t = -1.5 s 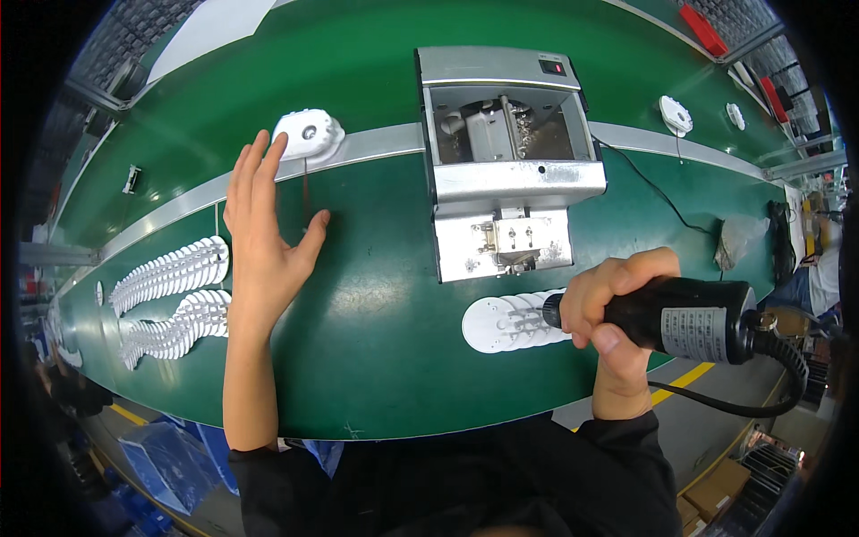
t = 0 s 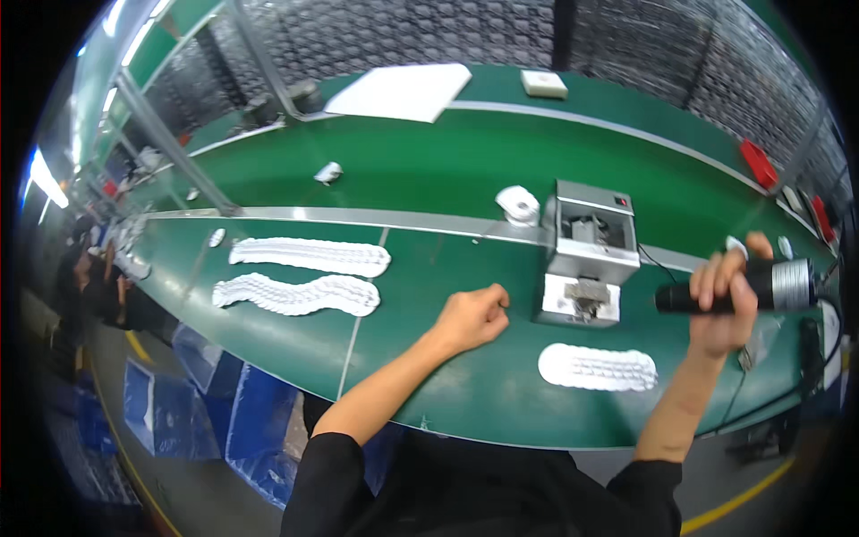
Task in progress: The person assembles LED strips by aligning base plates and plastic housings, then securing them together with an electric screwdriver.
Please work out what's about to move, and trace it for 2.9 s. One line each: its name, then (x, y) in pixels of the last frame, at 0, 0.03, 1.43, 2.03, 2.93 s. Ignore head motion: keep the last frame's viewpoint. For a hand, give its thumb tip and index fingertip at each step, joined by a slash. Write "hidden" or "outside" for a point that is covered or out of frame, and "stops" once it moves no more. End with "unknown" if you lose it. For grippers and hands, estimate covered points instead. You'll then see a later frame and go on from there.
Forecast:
black electric screwdriver: (738, 289) (735, 298) (700, 332) (707, 353) (689, 339)
white round plastic housing with wire: (327, 173) (327, 173) (365, 166) (434, 189) (550, 364)
left hand: (500, 316)/(499, 306) (501, 316)/(499, 307) (361, 183)/(374, 158) (439, 229)/(447, 181) (546, 397)/(555, 382)
right hand: (741, 271)/(749, 218) (735, 285)/(746, 232) (686, 351)/(711, 301) (685, 373)/(708, 331) (654, 383)/(683, 323)

